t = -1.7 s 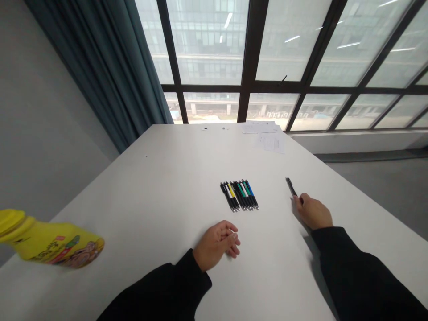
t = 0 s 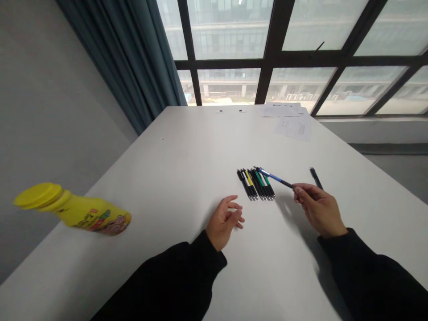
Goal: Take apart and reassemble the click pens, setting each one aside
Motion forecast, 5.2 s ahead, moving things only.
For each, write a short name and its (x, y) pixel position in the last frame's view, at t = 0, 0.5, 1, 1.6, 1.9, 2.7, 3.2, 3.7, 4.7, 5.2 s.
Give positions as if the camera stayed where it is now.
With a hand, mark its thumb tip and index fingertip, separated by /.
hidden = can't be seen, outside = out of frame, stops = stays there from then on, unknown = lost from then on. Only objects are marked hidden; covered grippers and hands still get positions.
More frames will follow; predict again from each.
blue click pen: (267, 191) (250, 201) (254, 201) (255, 202) (254, 202) (253, 203) (254, 202) (254, 203) (254, 206) (254, 208)
left hand: (243, 209)/(237, 199) (233, 201)/(226, 200) (236, 206)/(233, 204) (235, 202)/(233, 202) (235, 202)/(232, 203) (234, 200)/(232, 206) (234, 200)/(232, 207) (235, 200)/(232, 210) (235, 199)/(230, 217) (233, 199)/(229, 221)

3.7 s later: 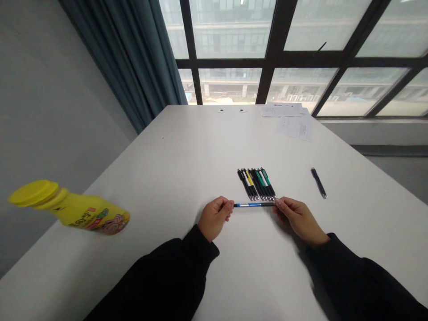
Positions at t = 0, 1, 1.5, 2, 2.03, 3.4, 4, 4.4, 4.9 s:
blue click pen: (254, 204) (254, 207) (254, 209) (256, 209) (256, 209) (247, 231) (235, 223) (230, 231) (227, 231)
left hand: (235, 201)/(231, 210) (235, 199)/(230, 217) (233, 200)/(228, 222) (229, 196)/(235, 221) (229, 196)/(236, 222) (253, 222)/(246, 225) (262, 234)/(254, 231) (259, 230)/(251, 244) (255, 225)/(245, 247)
right hand: (275, 200)/(275, 213) (276, 200)/(277, 217) (276, 200)/(279, 219) (277, 202)/(280, 218) (277, 202)/(279, 218) (265, 217)/(254, 214) (261, 221)/(263, 220) (258, 224)/(259, 235) (254, 225)/(258, 234)

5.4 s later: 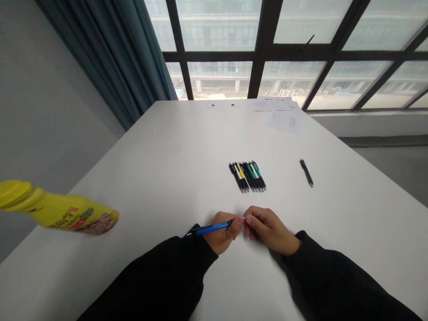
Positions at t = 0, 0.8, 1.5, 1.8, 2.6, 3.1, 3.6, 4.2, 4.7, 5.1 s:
blue click pen: (214, 228) (217, 221) (217, 222) (217, 222) (221, 215) (220, 211) (214, 208) (216, 209) (218, 211) (213, 207)
silver pen tip cone: hidden hidden hidden hidden (249, 217) (247, 215) (252, 209) stops
left hand: (243, 217)/(236, 240) (240, 210)/(238, 237) (241, 211)/(238, 237) (241, 212)/(239, 236) (248, 219)/(242, 216) (246, 217)/(241, 214) (241, 211)/(234, 210) (243, 214)/(236, 211) (247, 217)/(241, 213) (240, 212)/(235, 211)
right hand: (244, 216)/(247, 229) (245, 219)/(246, 223) (245, 220)/(247, 220) (246, 219)/(248, 223) (247, 221)/(250, 217) (247, 218)/(250, 216) (256, 213)/(252, 213) (252, 213)/(250, 209) (250, 218)/(252, 219) (256, 214)/(258, 218)

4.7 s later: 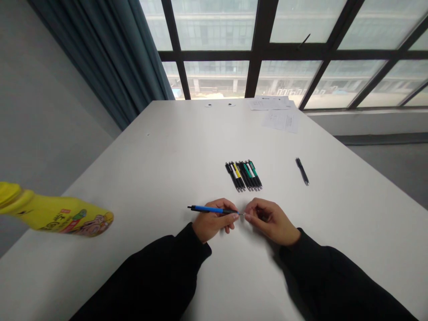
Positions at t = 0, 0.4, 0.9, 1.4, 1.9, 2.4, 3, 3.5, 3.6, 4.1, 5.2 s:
blue click pen: (213, 210) (208, 206) (208, 206) (208, 206) (209, 206) (209, 205) (206, 202) (207, 202) (206, 202) (225, 216) (247, 213)
thin pen ink refill: hidden (238, 211) (238, 211) (238, 210) (239, 210) (240, 208) (248, 212) stops
left hand: (242, 216)/(236, 212) (235, 211)/(231, 210) (233, 210)/(230, 209) (234, 211)/(230, 210) (236, 211)/(231, 210) (235, 208)/(230, 208) (231, 205)/(227, 204) (234, 207)/(228, 205) (233, 208)/(227, 205) (250, 222)/(240, 220) (236, 217)/(240, 213)
right hand: (245, 217)/(247, 218) (251, 213)/(254, 217) (254, 215)/(253, 216) (253, 212)/(252, 213) (254, 212)/(252, 210) (257, 210)/(257, 214) (265, 214)/(262, 216) (264, 212)/(261, 214) (264, 212)/(262, 214) (248, 231)/(248, 223) (264, 216)/(267, 214)

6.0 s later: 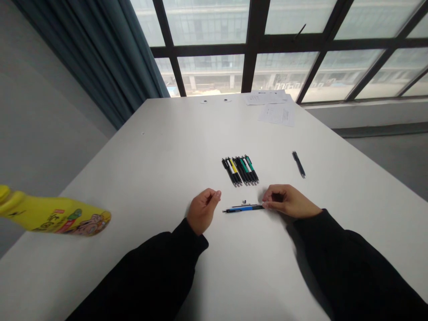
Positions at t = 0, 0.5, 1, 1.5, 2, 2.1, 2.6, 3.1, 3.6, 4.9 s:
blue click pen: (243, 209) (244, 213) (243, 212) (239, 228) (234, 221) (234, 222) (234, 225) (235, 227) (235, 228) (235, 233)
thin pen ink refill: (243, 206) (243, 206) (243, 206) (243, 206) (247, 205) (249, 199) (254, 193) (262, 194) (261, 194) hidden
left hand: (221, 193)/(218, 204) (215, 196)/(202, 208) (218, 190)/(216, 198) (245, 224)/(250, 220) (237, 214)/(237, 215) (237, 214)/(237, 216) (238, 216)/(237, 219) (240, 220)/(239, 222) (241, 223)/(239, 226) (245, 228)/(242, 228)
right hand: (263, 205)/(266, 205) (264, 211)/(266, 207) (263, 208)/(266, 210) (255, 210)/(256, 209) (259, 208)/(261, 209) (259, 206)/(263, 207) (267, 197)/(269, 195) (276, 183)/(280, 189) (276, 184)/(279, 190) (253, 209)/(261, 214)

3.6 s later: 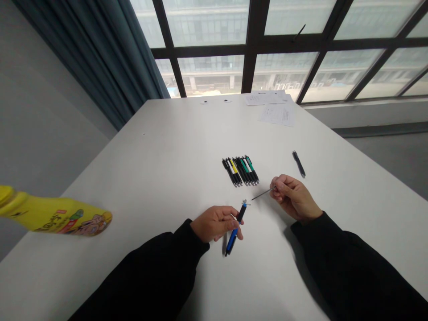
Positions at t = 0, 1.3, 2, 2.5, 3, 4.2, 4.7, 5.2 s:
right hand: (276, 184)/(280, 190) (254, 209)/(261, 214) (252, 207)/(253, 203) (249, 207)/(252, 210) (259, 201)/(258, 198) (255, 202)/(257, 206) (254, 210)/(249, 206) (250, 207)/(245, 199)

